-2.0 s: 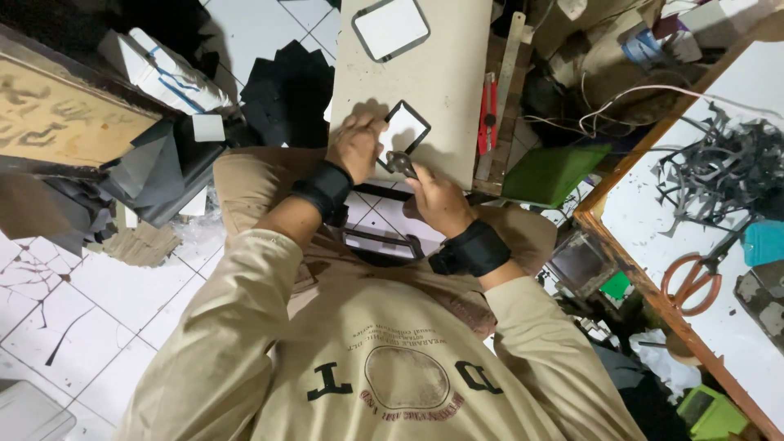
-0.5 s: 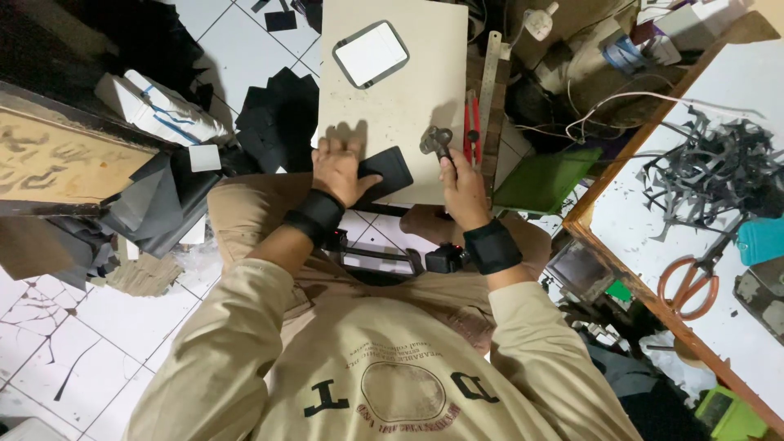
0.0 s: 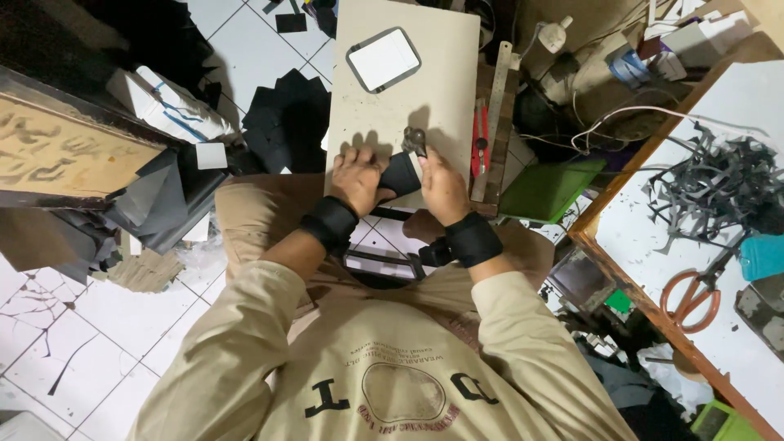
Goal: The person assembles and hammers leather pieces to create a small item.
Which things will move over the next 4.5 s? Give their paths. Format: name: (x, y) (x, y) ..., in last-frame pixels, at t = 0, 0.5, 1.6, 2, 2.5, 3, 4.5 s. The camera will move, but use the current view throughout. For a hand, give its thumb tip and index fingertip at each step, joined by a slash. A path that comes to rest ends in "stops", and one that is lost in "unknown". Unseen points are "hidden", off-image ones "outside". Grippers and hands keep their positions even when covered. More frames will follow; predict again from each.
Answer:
small hammer: (415, 142) (427, 151) (416, 145) (402, 140) (380, 150) (362, 154) (394, 184)
left hand: (390, 196)/(386, 162) (391, 195)/(386, 161) (390, 191)/(392, 166) (364, 194)/(373, 178) (361, 194)/(373, 179) (350, 190)/(347, 167) (360, 189)/(353, 151)
right hand: (422, 158)/(425, 145) (433, 169)/(435, 152) (424, 161)/(424, 147) (410, 157)/(410, 141) (388, 163)/(392, 149) (371, 167)/(372, 150) (403, 199)/(404, 184)

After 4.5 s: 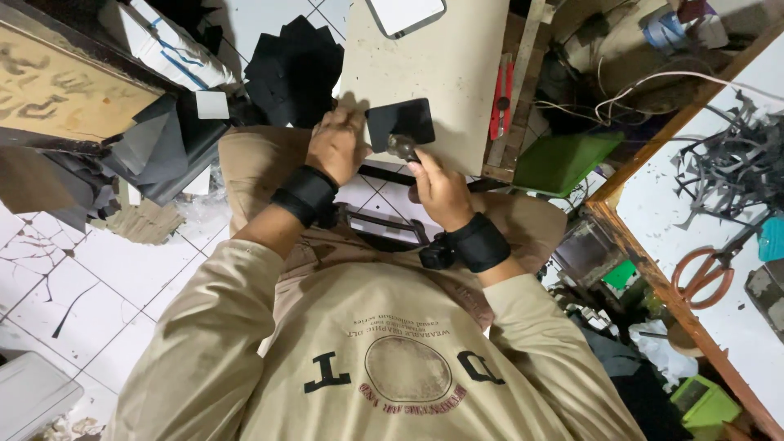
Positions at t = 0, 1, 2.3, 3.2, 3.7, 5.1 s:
black leather piece with white backing: (399, 125) (397, 128) (397, 124) (380, 130) hidden hidden
small hammer: (403, 148) (422, 146) (420, 141) (452, 122) (450, 123) (461, 99)
left hand: (366, 152)/(361, 110) (367, 144)/(365, 117) (372, 131)/(370, 115) (372, 131)/(365, 120) (253, 50)/(194, 23) (405, 153)/(397, 98)
right hand: (412, 165)/(414, 148) (431, 162)/(431, 146) (429, 157)/(430, 143) (455, 145)/(463, 125) (453, 145)/(462, 125) (455, 134)/(473, 113)

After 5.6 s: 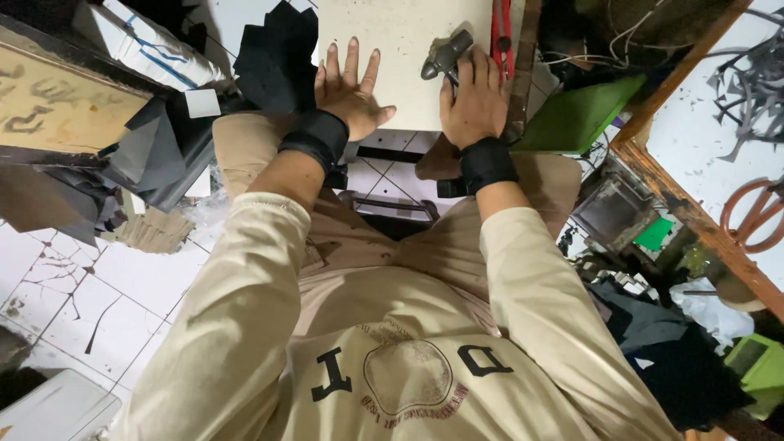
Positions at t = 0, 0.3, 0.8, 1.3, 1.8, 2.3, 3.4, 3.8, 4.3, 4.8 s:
left hand: (394, 113)/(377, 50) (394, 114)/(376, 53) (391, 114)/(373, 54) (398, 108)/(376, 48) (397, 109)/(375, 47) (394, 109)/(372, 47) (390, 109)/(368, 46) (389, 115)/(370, 52) (389, 127)/(372, 59) outside
right hand: (446, 85)/(463, 54) (447, 88)/(464, 57) (443, 86)/(459, 55) (444, 73)/(458, 47) (445, 71)/(462, 40) (440, 62)/(464, 29) (433, 60)/(459, 28) (432, 64)/(456, 35) (435, 82)/(456, 54) (439, 102)/(462, 63)

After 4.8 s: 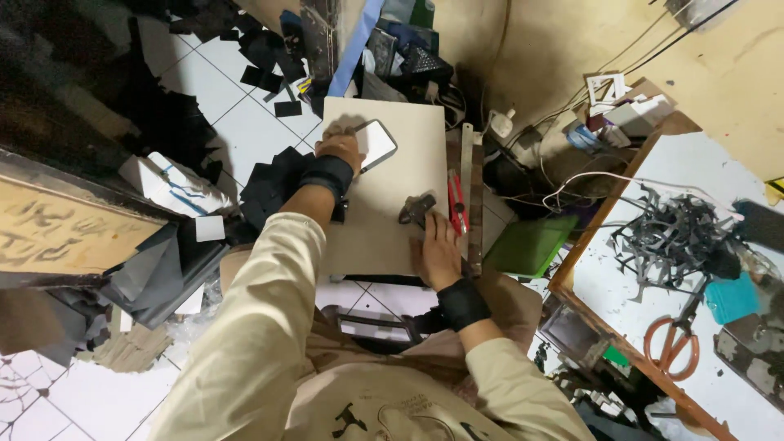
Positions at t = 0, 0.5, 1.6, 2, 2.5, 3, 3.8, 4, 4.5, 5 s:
black leather piece with white backing: (371, 145) (371, 156) (360, 261) (368, 246) (366, 241) (366, 246) (370, 240) stops
left hand: (363, 156)/(350, 134) (361, 180)/(336, 148) (356, 223)/(351, 223) (363, 243)/(362, 228) (365, 250)/(364, 233) (367, 247)/(368, 221) (359, 242)/(369, 222) (372, 259)/(374, 223) (371, 259)/(381, 226) (367, 258)/(381, 228)
right hand: (412, 241)/(430, 213) (414, 235)/(430, 207) (361, 232)/(365, 230) (367, 214)/(369, 213) (379, 224)/(369, 216) (384, 236)/(376, 229) (390, 239)/(383, 231) (391, 240)/(384, 232) (395, 244)/(388, 236) (396, 246)/(390, 241)

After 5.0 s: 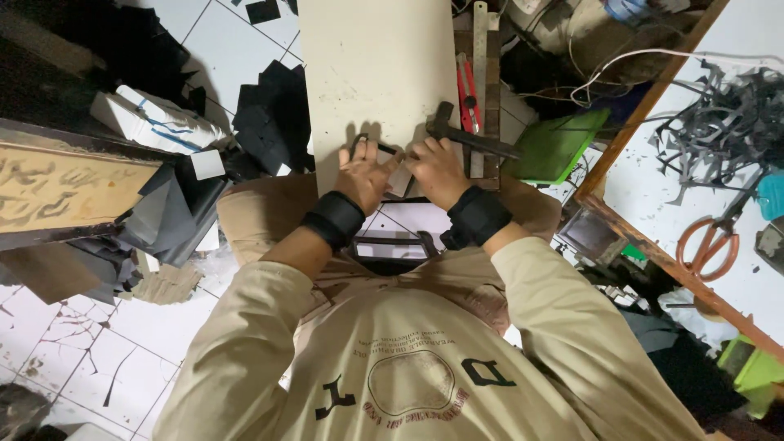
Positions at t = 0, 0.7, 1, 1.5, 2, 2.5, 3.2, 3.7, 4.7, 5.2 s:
black leather piece with white backing: (390, 170) (385, 160) (383, 160) (376, 159) (373, 156) (388, 166) (394, 164) (389, 168) (385, 179) (386, 177)
small hammer: (445, 125) (444, 122) (409, 128) (383, 135) (366, 119) (418, 98) (429, 107) stops
left hand: (387, 186)/(399, 151) (385, 178)/(391, 151) (385, 177)/(386, 158) (383, 182)/(383, 166) (384, 182)/(382, 170) (390, 164)/(401, 140) (385, 147)/(385, 132) (367, 142)/(374, 135) (371, 149)/(374, 143) (372, 151)/(379, 147)
right hand: (417, 170)/(410, 164) (452, 143)/(464, 128) (418, 145)/(419, 131) (396, 150)/(399, 135) (379, 132)/(376, 115) (429, 121)/(431, 98) (408, 142)/(405, 139) (399, 143)/(399, 140) (385, 149)/(390, 137) (384, 151)/(388, 136)

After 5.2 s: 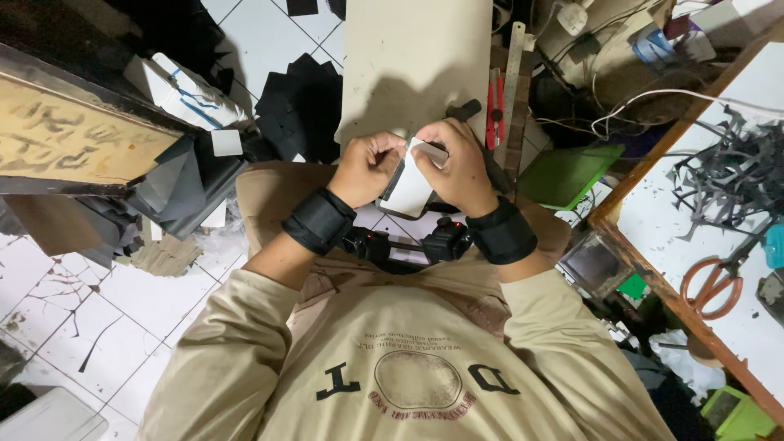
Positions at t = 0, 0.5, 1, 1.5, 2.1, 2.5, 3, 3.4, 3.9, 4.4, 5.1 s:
black leather piece with white backing: (413, 179) (414, 182) (412, 177) (401, 187) (405, 190) (407, 192) (406, 190) (404, 188) (397, 198) (416, 177) (415, 186)
left hand: (402, 153)/(409, 150) (404, 155)/(411, 153) (402, 153)/(407, 152) (397, 155)/(395, 155) (410, 191)/(408, 173) (409, 192)/(406, 161) (408, 190)/(413, 162) (406, 186)/(417, 162) (400, 183)/(403, 163) (406, 163)/(393, 161) (412, 194)/(404, 170)
right hand: (416, 153)/(423, 139) (417, 156)/(423, 141) (426, 154)/(427, 146) (415, 161)/(417, 158) (423, 165)/(414, 156) (426, 174)/(417, 165) (428, 176)/(420, 167) (435, 178)/(426, 171) (434, 186)/(426, 165) (417, 158)/(418, 154) (422, 169)/(416, 156)

